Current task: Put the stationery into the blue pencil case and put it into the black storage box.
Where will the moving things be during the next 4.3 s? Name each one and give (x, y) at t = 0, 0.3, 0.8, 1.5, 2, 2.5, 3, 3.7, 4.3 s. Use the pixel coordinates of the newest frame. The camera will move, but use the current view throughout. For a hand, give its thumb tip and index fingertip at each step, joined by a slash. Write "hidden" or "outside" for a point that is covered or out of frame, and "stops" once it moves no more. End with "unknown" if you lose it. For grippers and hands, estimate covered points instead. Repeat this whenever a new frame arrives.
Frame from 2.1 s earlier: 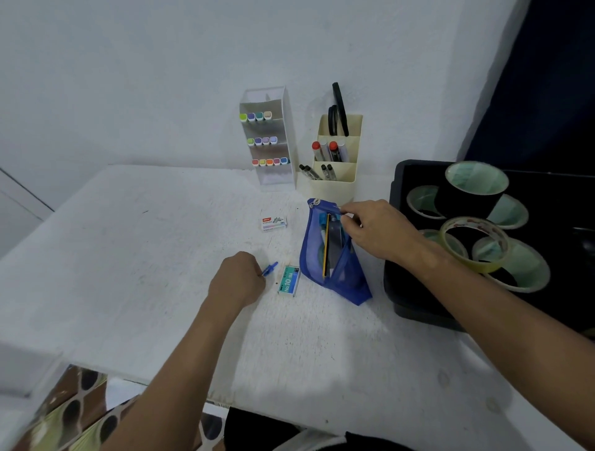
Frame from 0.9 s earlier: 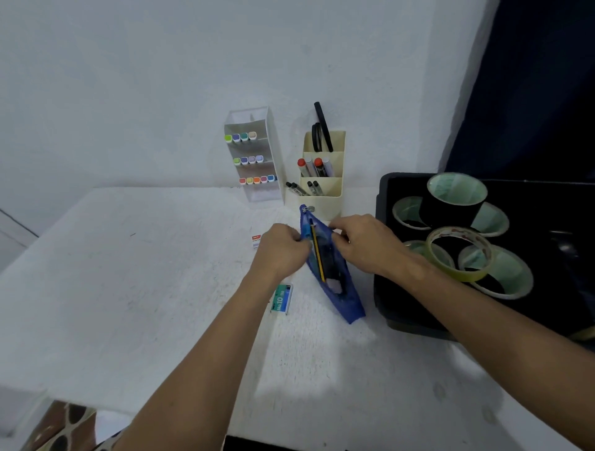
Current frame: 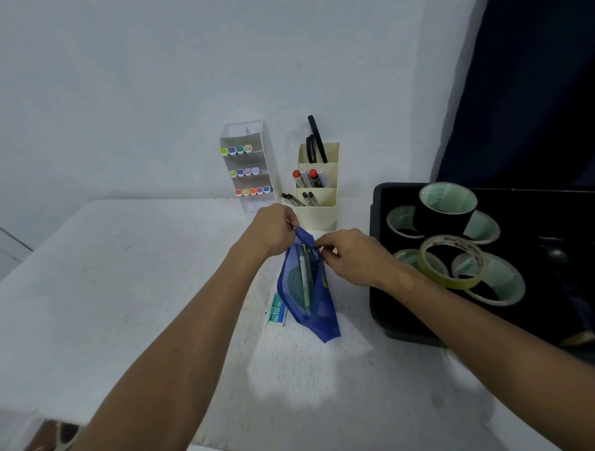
blue mesh pencil case: (308, 285) (309, 281) (313, 278) (282, 258) (310, 242) outside outside (589, 293) (589, 293)
left hand: (287, 231)/(294, 227) (292, 214)/(294, 214) (291, 208)/(296, 207) (293, 272)/(280, 251) (300, 219)/(307, 218) (588, 214)/(585, 210) outside/(587, 274) (569, 222)/(559, 209) (568, 276)/(555, 298)
right hand: (323, 247)/(313, 247) (329, 209)/(310, 206) (306, 206)/(292, 209) (281, 191)/(266, 190) (315, 232)/(316, 232) outside outside (571, 246)/(552, 238) (535, 243)/(522, 224)

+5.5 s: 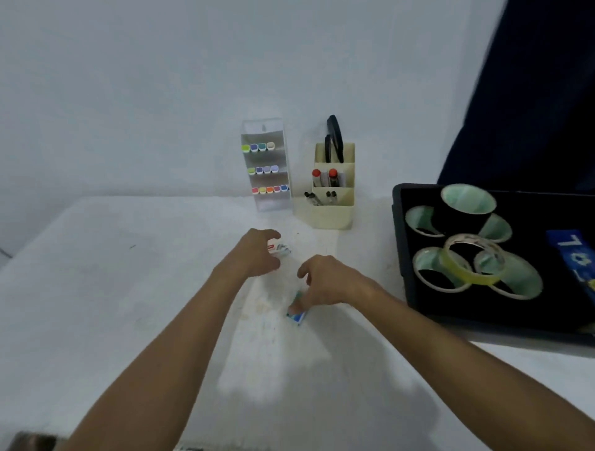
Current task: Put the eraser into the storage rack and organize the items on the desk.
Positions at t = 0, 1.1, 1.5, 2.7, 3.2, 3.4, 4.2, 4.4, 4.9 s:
white and red eraser: (278, 249) (269, 273) (264, 269) (270, 207) (268, 207) (267, 206) (276, 200) stops
green and blue eraser: (297, 312) (290, 268) (289, 264) (275, 199) (275, 198) (275, 196) (272, 177) stops
left hand: (278, 263)/(278, 234) (272, 291)/(271, 258) (274, 279)/(256, 258) (264, 208)/(268, 203) (264, 206)/(269, 206) (264, 208)/(268, 200) (251, 170)/(245, 169) (258, 179)/(245, 174) (252, 173)/(262, 171)
right hand: (286, 311)/(298, 274) (288, 286)/(282, 243) (283, 275)/(295, 257) (286, 208)/(281, 203) (279, 206)/(278, 213) (277, 205)/(278, 215) (326, 156)/(318, 152) (358, 173)/(355, 170) (339, 178)/(337, 183)

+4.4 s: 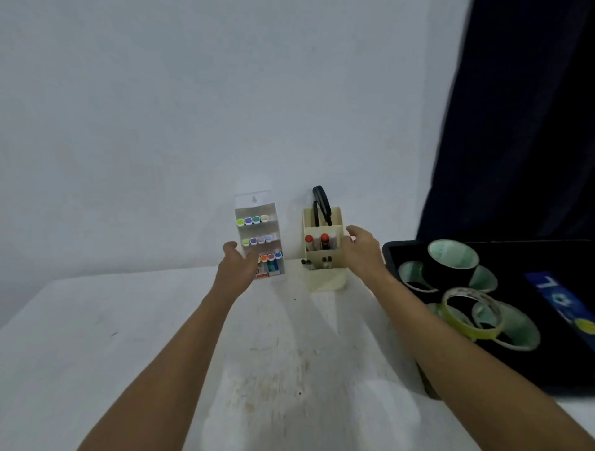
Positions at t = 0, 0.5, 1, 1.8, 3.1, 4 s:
clear marker storage rack: (259, 234) (259, 232) (274, 227) (277, 227) stops
black storage box: (507, 316) (507, 316) (507, 316) (507, 316) (507, 316) (434, 291)
left hand: (253, 250)/(239, 245) (246, 243)/(255, 240) (263, 237)/(270, 237) (269, 237)/(276, 237) (443, 283)/(421, 256) (415, 347)/(389, 342)
right hand: (351, 238)/(347, 235) (331, 241)/(328, 245) (336, 241)/(328, 241) (337, 241)/(329, 242) (505, 267)/(486, 249) outside

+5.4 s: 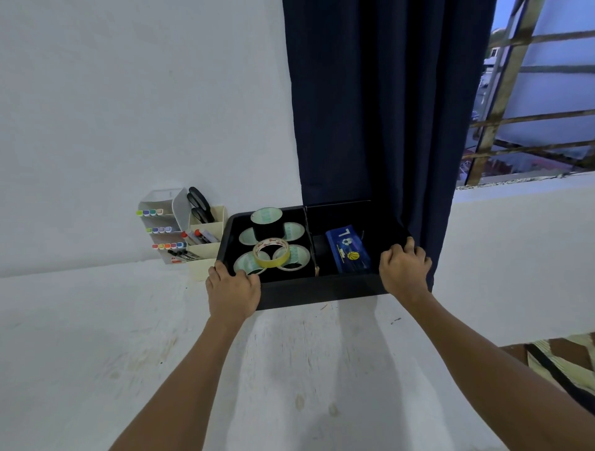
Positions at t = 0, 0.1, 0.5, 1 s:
right hand: (391, 253)/(397, 254) (391, 253)/(397, 254) (390, 252)/(395, 251) (381, 246)/(392, 235)

